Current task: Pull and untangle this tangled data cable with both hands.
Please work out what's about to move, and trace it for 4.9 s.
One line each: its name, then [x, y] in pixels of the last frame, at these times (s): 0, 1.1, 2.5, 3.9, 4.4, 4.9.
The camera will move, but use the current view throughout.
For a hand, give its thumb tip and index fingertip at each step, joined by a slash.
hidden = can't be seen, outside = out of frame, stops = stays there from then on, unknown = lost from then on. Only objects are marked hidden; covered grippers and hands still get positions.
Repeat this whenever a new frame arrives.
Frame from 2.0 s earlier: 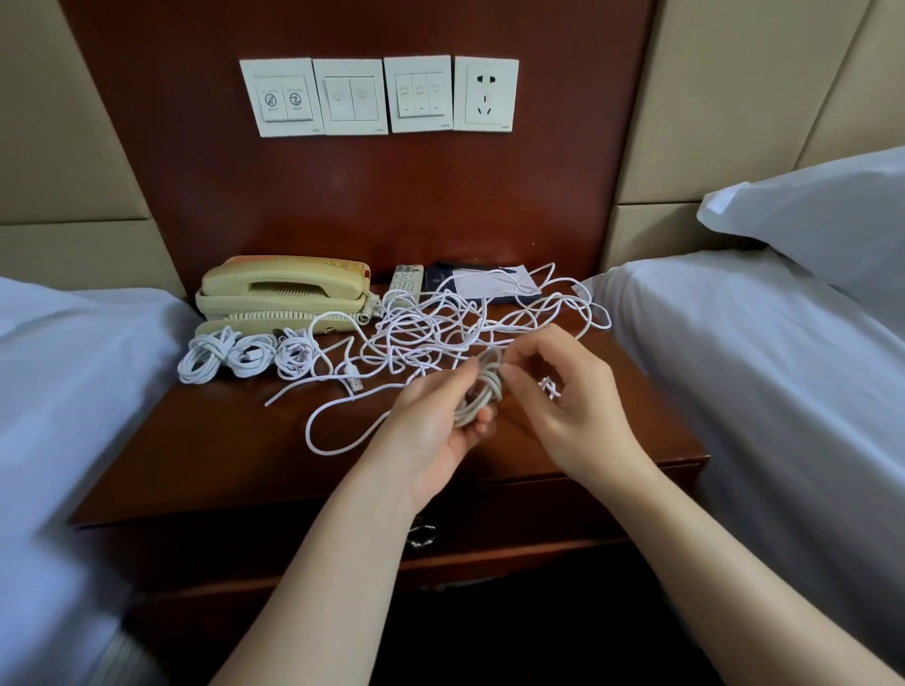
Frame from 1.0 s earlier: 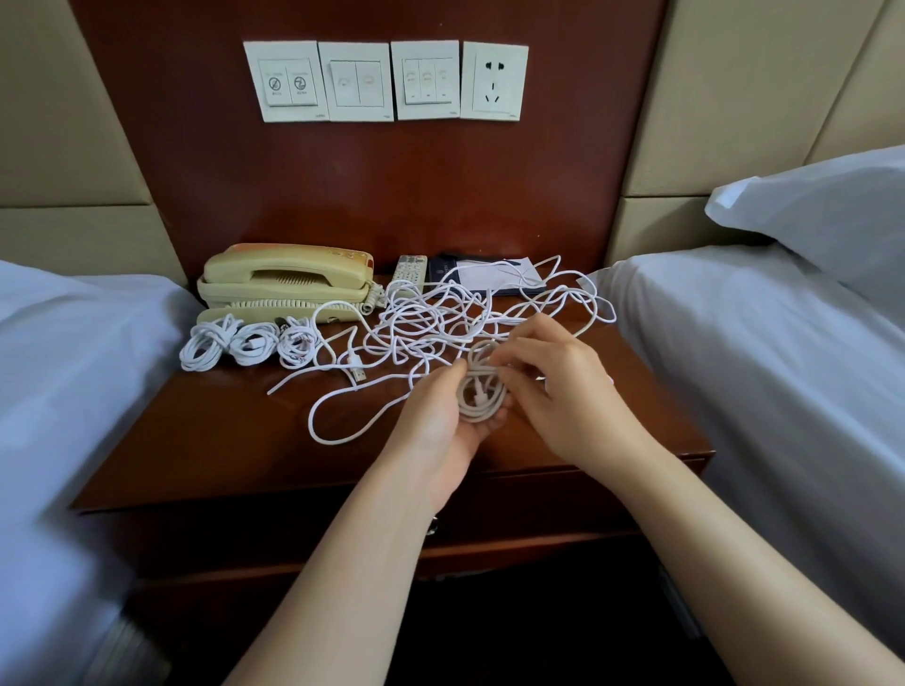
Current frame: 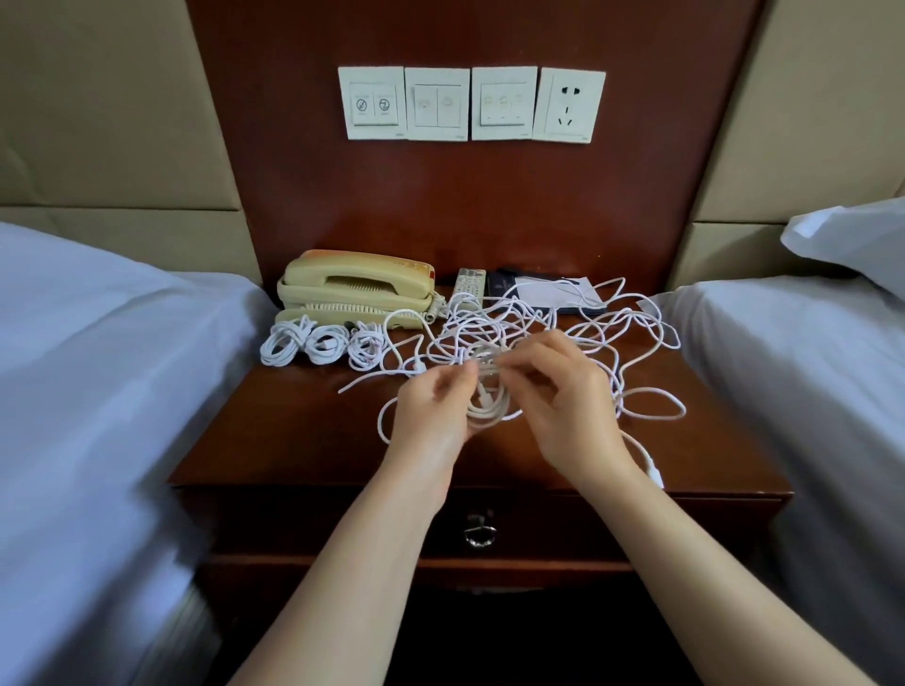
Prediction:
small coiled off-white cable: [486, 392] [338, 303] [394, 346] [409, 346] stops
white data cable: hidden hidden hidden hidden [537, 378] [486, 312]
tangled pile of white cables: [516, 334] [516, 334] [536, 330] [567, 318] [573, 318] [562, 330]
left hand: [474, 359]/[490, 373] [302, 314]/[325, 318] [375, 340]/[374, 325] [543, 382]/[526, 358] [533, 350]/[530, 378] [467, 318]/[486, 338]
right hand: [504, 368]/[493, 361] [367, 306]/[358, 308] [433, 320]/[423, 333] [578, 382]/[595, 396] [564, 340]/[538, 355] [607, 352]/[608, 384]

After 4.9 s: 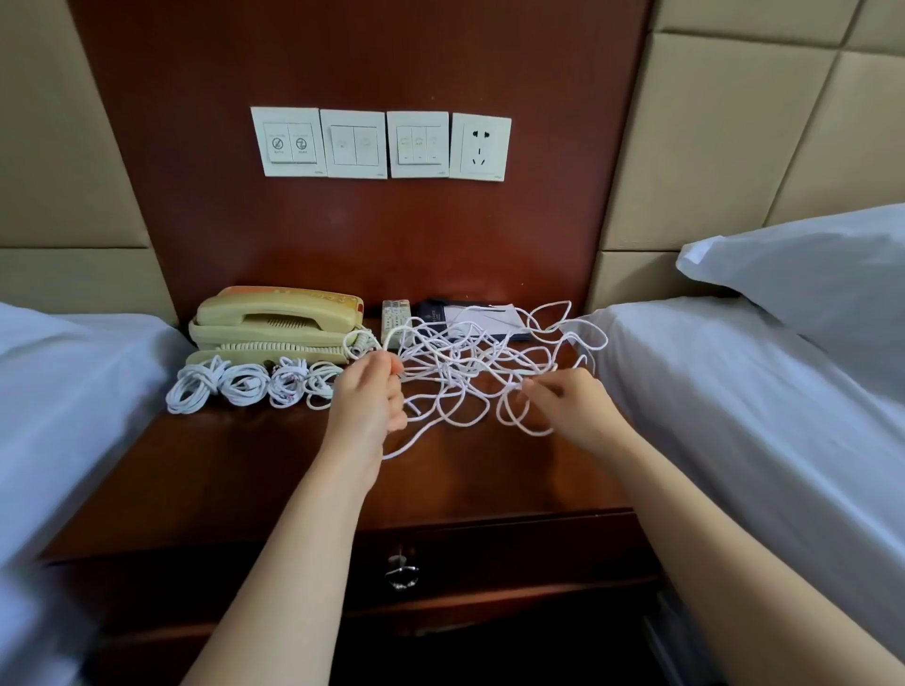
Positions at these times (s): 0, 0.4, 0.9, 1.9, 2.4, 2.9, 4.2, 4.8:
white data cable: [400, 347] [421, 324] [330, 331] [506, 150] [508, 118] [467, 125] [482, 151] [476, 157]
tangled pile of white cables: [474, 361] [475, 359] [442, 367] [472, 343] [481, 348] [475, 359] [479, 361] [479, 369]
left hand: [382, 353]/[401, 373] [401, 338]/[421, 366] [288, 353]/[299, 358] [558, 212]/[550, 226] [502, 90]/[521, 105] [426, 79]/[451, 83] [469, 117]/[482, 127] [415, 105]/[434, 113]
right hand: [522, 378]/[523, 409] [514, 354]/[501, 340] [502, 373]/[511, 379] [528, 128]/[536, 171] [518, 214]/[520, 234] [475, 216]/[468, 242] [498, 212]/[497, 226] [560, 205]/[568, 240]

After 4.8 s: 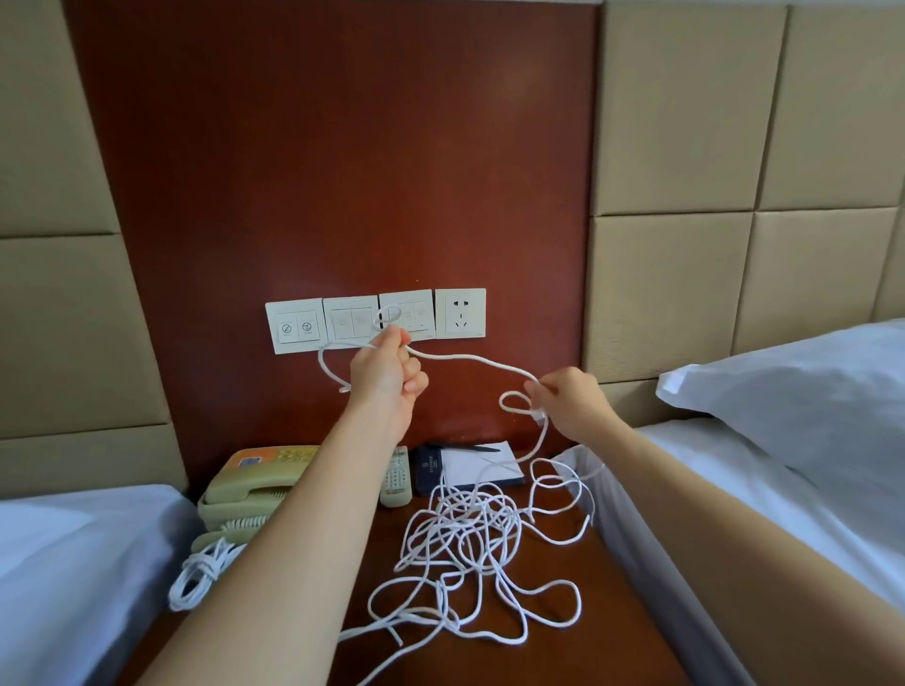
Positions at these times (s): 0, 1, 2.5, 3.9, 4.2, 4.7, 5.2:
white data cable: [450, 356] [422, 387] [446, 443] [440, 614] [434, 641] [431, 629] [423, 637]
tangled pile of white cables: [471, 545] [471, 545] [475, 592] [424, 645] stops
left hand: [395, 328]/[409, 339] [332, 375]/[347, 382] [453, 441]/[449, 461] [441, 630]/[424, 681] [437, 653]/outside [391, 574]/[378, 645] [372, 558]/[379, 594]
right hand: [530, 381]/[540, 412] [507, 383]/[535, 403] [572, 432]/[571, 441] [448, 574]/[460, 590] [437, 597]/[499, 627] [436, 595]/[461, 646] [419, 620]/[428, 619]

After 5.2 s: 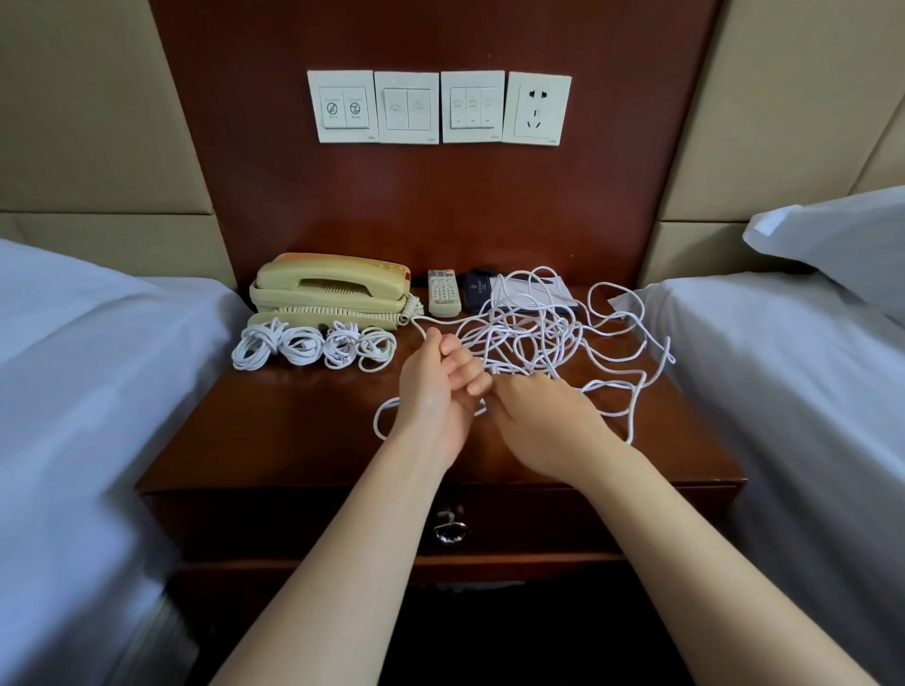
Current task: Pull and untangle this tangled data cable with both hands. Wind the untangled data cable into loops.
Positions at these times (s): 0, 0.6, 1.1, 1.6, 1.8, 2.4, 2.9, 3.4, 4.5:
white data cable: [484, 399] [477, 411] [511, 367] [491, 378] [465, 377] [474, 383] [511, 370] [461, 369] [529, 404]
left hand: [434, 328]/[446, 351] [447, 309]/[470, 343] [515, 327]/[524, 397] [461, 308]/[490, 351] [424, 306]/[464, 336] [443, 303]/[494, 357] [508, 317]/[530, 390] [432, 311]/[451, 340] [544, 338]/[559, 405]
right hand: [481, 383]/[486, 390] [490, 405]/[514, 427] [517, 343]/[542, 364] [510, 387]/[521, 424] [491, 407]/[511, 433] [490, 375]/[508, 400] [527, 334]/[547, 375] [544, 346]/[600, 376] [528, 356]/[553, 380]

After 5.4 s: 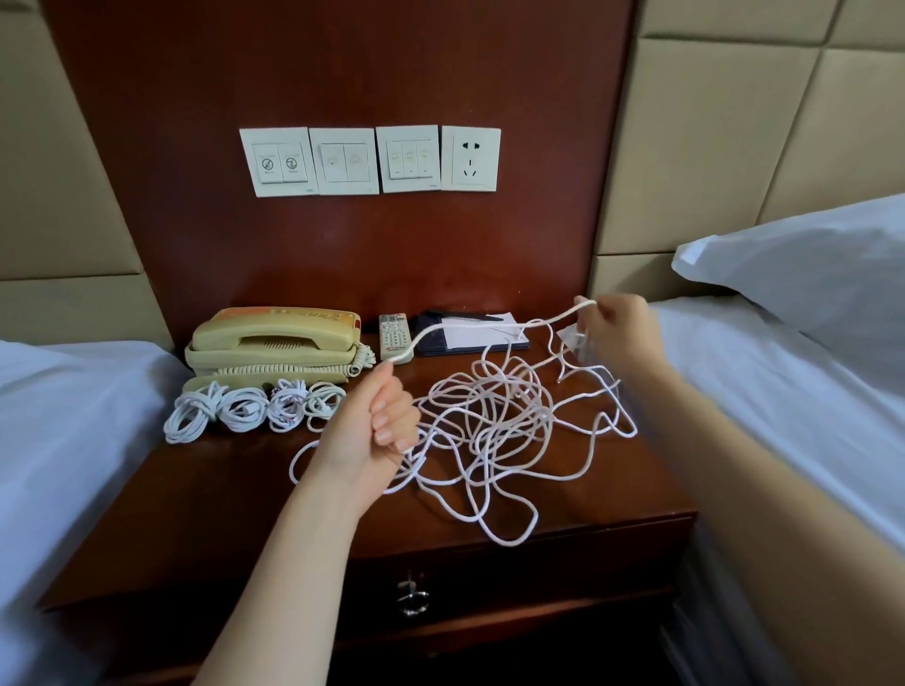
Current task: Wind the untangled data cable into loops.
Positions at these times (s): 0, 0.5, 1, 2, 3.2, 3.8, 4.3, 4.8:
white data cable: [431, 334] [413, 312] [439, 404] [380, 470] [466, 484] [464, 491] [456, 535] [471, 491]
left hand: [395, 362]/[377, 414] [340, 354]/[328, 406] [364, 391]/[334, 454] [354, 395]/[381, 422] [446, 391]/[438, 445] [466, 424]/[442, 477] [470, 438]/[468, 521] [442, 430]/[476, 462]
right hand: [578, 297]/[579, 332] [539, 247]/[565, 282] [466, 459]/[466, 411] [402, 539]/[438, 567] [500, 461]/[517, 522] [448, 539]/[438, 509] [460, 473]/[472, 508] [470, 441]/[487, 491]

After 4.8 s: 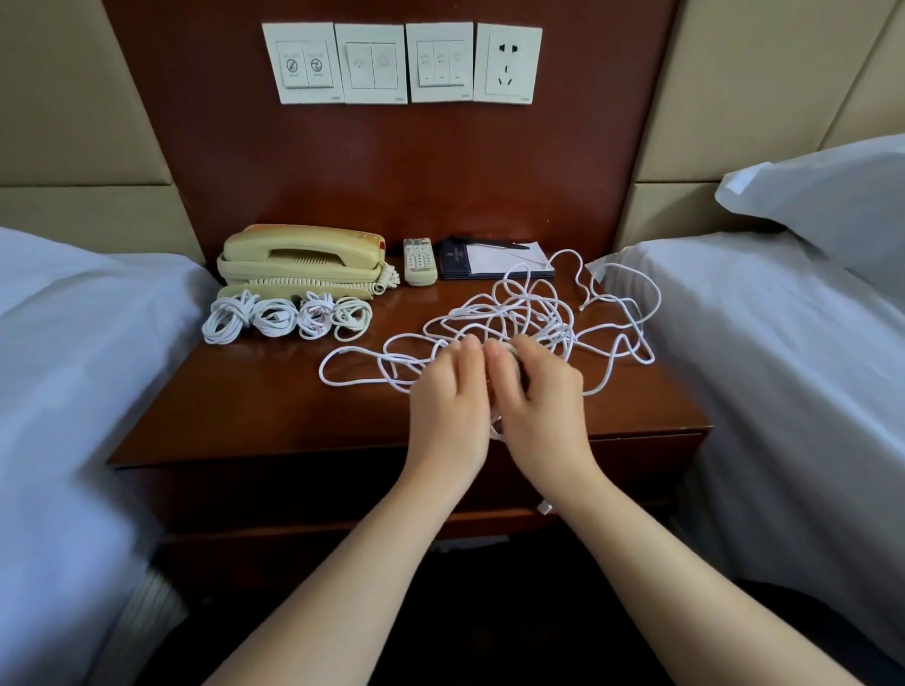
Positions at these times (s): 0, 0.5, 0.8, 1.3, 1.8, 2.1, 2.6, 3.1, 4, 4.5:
white data cable: [491, 389] [519, 353] [480, 344] [444, 357] [465, 383] [501, 402] [434, 345] [469, 382] [455, 345] [504, 415]
left hand: [465, 332]/[497, 364] [487, 327]/[526, 337] [447, 292]/[448, 362] [407, 300]/[406, 364] [459, 345]/[439, 384] [496, 344]/[477, 405] [399, 320]/[409, 356] [466, 335]/[443, 382] [419, 294]/[415, 358] [485, 374]/[474, 405]
right hand: [492, 343]/[505, 389] [536, 326]/[539, 376] [512, 310]/[507, 353] [453, 400]/[478, 421] [462, 389]/[482, 404] [500, 352]/[521, 404] [443, 398]/[458, 425] [466, 393]/[481, 411] [452, 393]/[474, 417] [490, 383]/[520, 412]

